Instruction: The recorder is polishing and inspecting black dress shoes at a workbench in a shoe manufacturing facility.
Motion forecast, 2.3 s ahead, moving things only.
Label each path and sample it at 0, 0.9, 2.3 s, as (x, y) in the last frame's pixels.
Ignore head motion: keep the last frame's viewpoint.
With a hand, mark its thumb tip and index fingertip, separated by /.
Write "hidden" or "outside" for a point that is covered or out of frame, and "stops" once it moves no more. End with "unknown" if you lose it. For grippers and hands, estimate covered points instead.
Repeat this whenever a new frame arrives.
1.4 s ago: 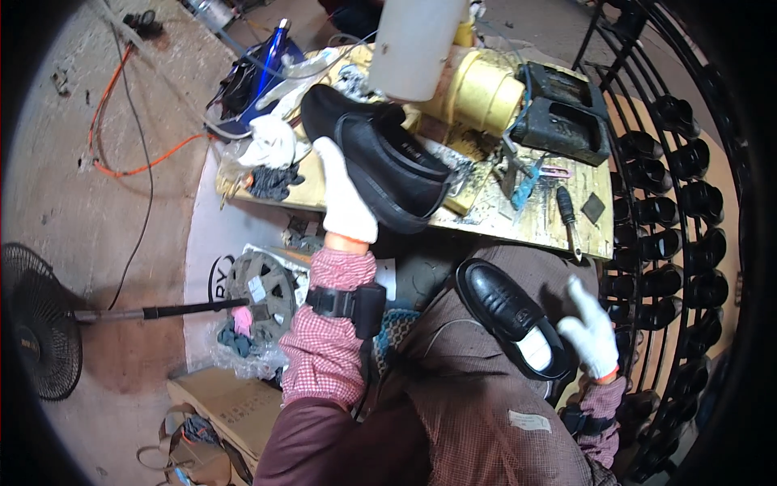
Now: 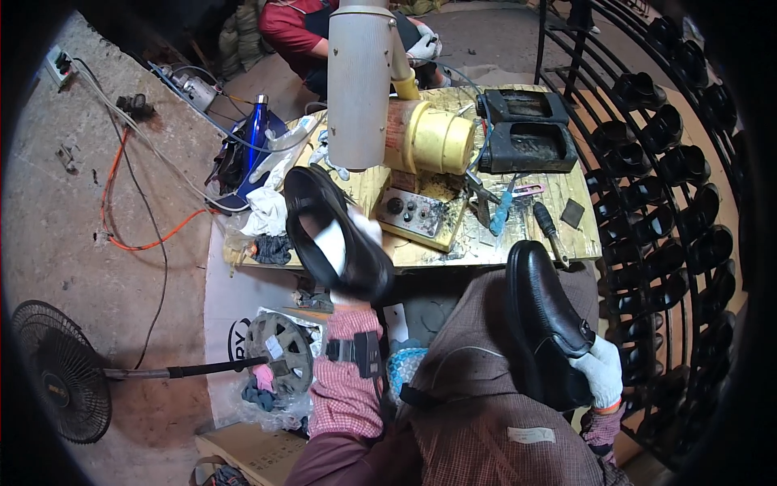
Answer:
black leather loafer: (334, 233) (484, 300) (497, 302)
black leather loafer: (549, 323) (558, 296) (358, 252)
left hand: (324, 229)/(336, 211) (449, 292)/(481, 290) (333, 260)/(389, 236)
right hand: (574, 361)/(570, 332) (578, 345)/(576, 313) (570, 230)/(580, 193)

